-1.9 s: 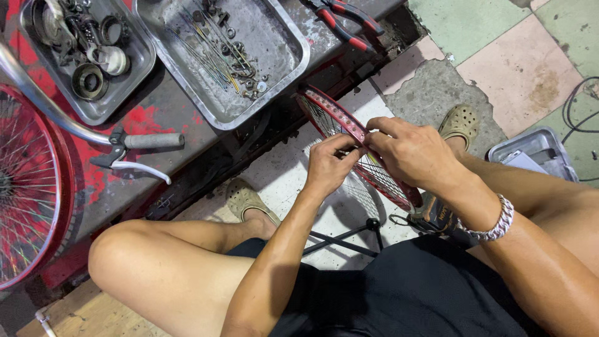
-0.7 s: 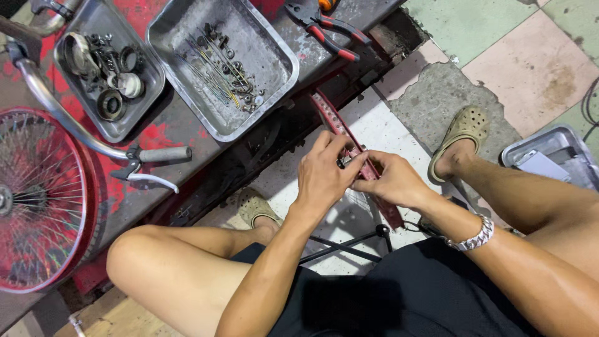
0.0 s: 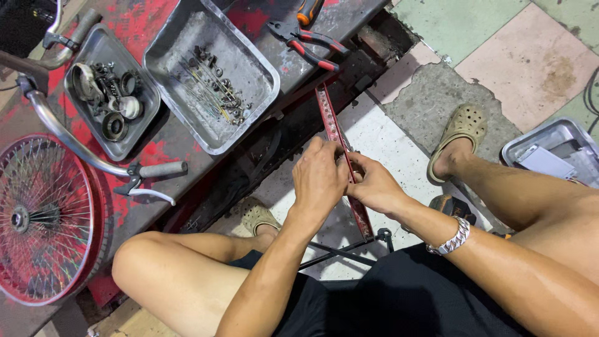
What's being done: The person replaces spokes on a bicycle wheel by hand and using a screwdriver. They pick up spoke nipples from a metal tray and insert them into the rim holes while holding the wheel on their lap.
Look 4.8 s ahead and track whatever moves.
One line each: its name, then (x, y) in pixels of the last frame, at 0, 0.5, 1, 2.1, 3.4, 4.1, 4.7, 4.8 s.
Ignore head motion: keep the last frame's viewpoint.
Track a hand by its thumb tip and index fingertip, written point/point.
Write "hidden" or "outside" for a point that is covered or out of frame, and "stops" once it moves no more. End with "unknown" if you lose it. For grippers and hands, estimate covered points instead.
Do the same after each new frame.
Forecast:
small red spoked bicycle wheel: (344, 161) (344, 160) (345, 159) (346, 157) (345, 162) (346, 149) (341, 154) (342, 155)
left hand: (344, 158)/(339, 152) (344, 158)/(339, 151) (348, 156)/(340, 151) (348, 156)/(341, 149) (346, 155)/(339, 149) (356, 157)/(353, 147) (357, 158)/(354, 150) (353, 156)/(348, 148)
right hand: (341, 188)/(343, 157) (338, 186)/(344, 159) (339, 181)/(342, 157) (341, 179)/(345, 154) (347, 185)/(341, 157) (374, 165)/(368, 135) (373, 164)/(361, 131) (371, 161)/(363, 131)

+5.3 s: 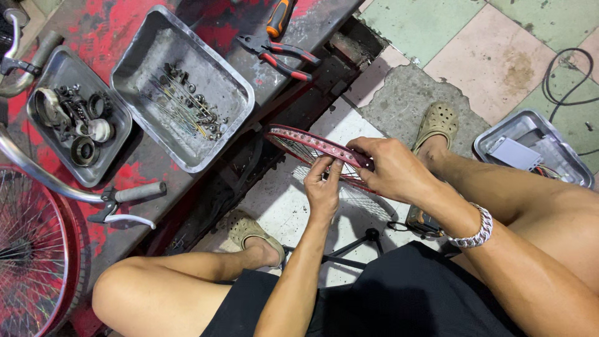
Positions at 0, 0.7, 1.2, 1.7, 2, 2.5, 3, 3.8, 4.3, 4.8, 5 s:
left hand: (342, 161)/(342, 156) (345, 162)/(340, 154) (344, 161)/(343, 154) (344, 162)/(342, 156) (342, 160)/(343, 156) (342, 160)/(340, 153) (340, 158)/(338, 149) (334, 156)/(332, 151) (336, 154)/(334, 151) (336, 152)/(334, 148) (336, 152)/(330, 146)
right hand: (359, 167)/(348, 148) (359, 166)/(348, 147) (358, 166)/(350, 147) (360, 167)/(349, 148) (360, 167)/(350, 148) (361, 167)/(351, 144) (359, 167)/(350, 143) (377, 173)/(360, 151) (383, 169)/(366, 154) stops

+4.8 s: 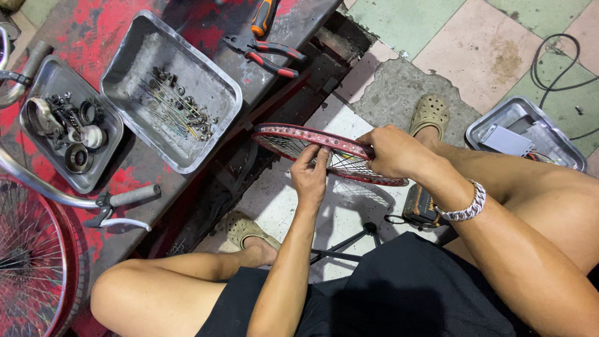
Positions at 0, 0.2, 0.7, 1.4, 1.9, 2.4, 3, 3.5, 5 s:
orange and black screwdriver: (264, 16) (264, 16) (264, 16) (264, 16) (264, 16) (264, 16) (264, 16) (264, 16) outside
left hand: (328, 148)/(326, 144) (328, 148)/(322, 142) (331, 147)/(326, 142) (331, 146)/(321, 138) (330, 144)/(328, 137) (328, 144)/(323, 137) (326, 142)/(322, 136) (329, 142)/(323, 137) (286, 27)/(283, 9)
right hand: (373, 160)/(355, 147) (374, 161)/(355, 147) (373, 163)/(357, 151) (371, 166)/(358, 154) (368, 169)/(361, 155) (364, 173)/(359, 162) (349, 185)/(354, 169) (346, 189)/(356, 173) (340, 163)/(338, 139)

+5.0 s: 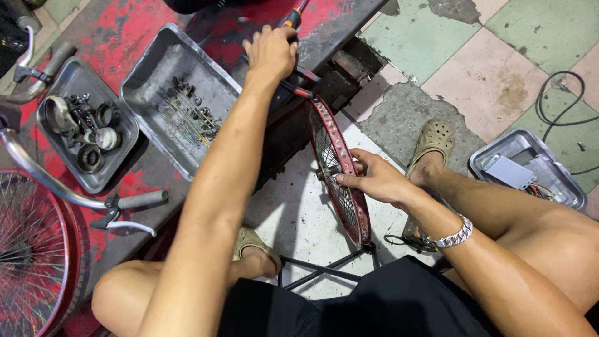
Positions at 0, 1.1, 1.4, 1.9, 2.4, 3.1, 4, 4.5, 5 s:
small red spoked bicycle wheel: (339, 172) (325, 166) (328, 162) (337, 155) (332, 159) (338, 167) (336, 166) (334, 168) (347, 174)
orange and black screwdriver: (291, 21) (248, 153) (250, 147) (236, 153) (269, 147) (324, 103) (330, 96) (327, 108) hidden
left hand: (296, 45)/(295, 29) (237, 147)/(229, 148) (240, 139)/(229, 145) (224, 141)/(214, 148) (265, 138)/(253, 138) (354, 100)/(312, 102) (338, 111)/(330, 89) (320, 106)/(325, 93) (342, 120)/(338, 112)
right hand: (338, 179)/(337, 156) (320, 181)/(323, 158) (329, 179)/(330, 149) (345, 152)/(349, 139) (336, 165)/(340, 150) (331, 166)/(336, 152) (332, 169)/(335, 151) (332, 171)/(335, 153) (336, 164)/(340, 151)

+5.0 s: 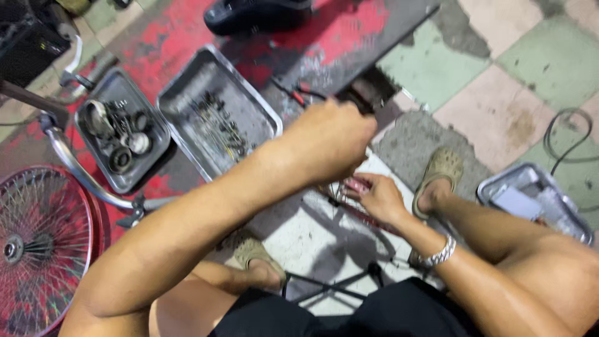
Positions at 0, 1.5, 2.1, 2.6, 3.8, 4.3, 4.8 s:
small red spoked bicycle wheel: (354, 198) (333, 205) (303, 225) (299, 224) (292, 223) stops
orange and black screwdriver: hidden (293, 225) (352, 248) (320, 242) (288, 226) (278, 229) (271, 230)
left hand: (359, 149)/(356, 142) (323, 248)/(332, 223) (315, 245)/(315, 222) (315, 243)/(315, 227) (310, 234)/(310, 222) (312, 243)/(311, 228) (314, 241)/(314, 225)
right hand: (344, 188)/(348, 176) (222, 277)/(198, 235) (348, 267)/(359, 233) (315, 261)/(317, 225) (294, 231)/(312, 208) (291, 229)/(294, 203) (292, 231)/(292, 203)

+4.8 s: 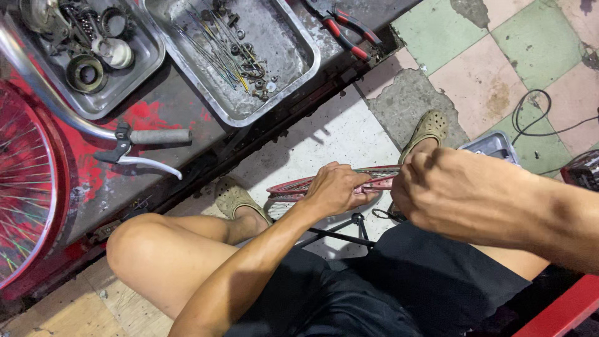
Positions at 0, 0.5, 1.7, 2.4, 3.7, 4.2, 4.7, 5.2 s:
orange and black screwdriver: (386, 189) (407, 186) (399, 179) (392, 182) (393, 181) (406, 172) (393, 190) (418, 186)
right hand: (425, 193)/(422, 162) (417, 196)/(423, 164) (432, 181)/(417, 158) (426, 186)/(404, 163) (422, 184)/(408, 167) (404, 169)/(427, 173) (437, 199)/(428, 175) (428, 195)/(420, 166)

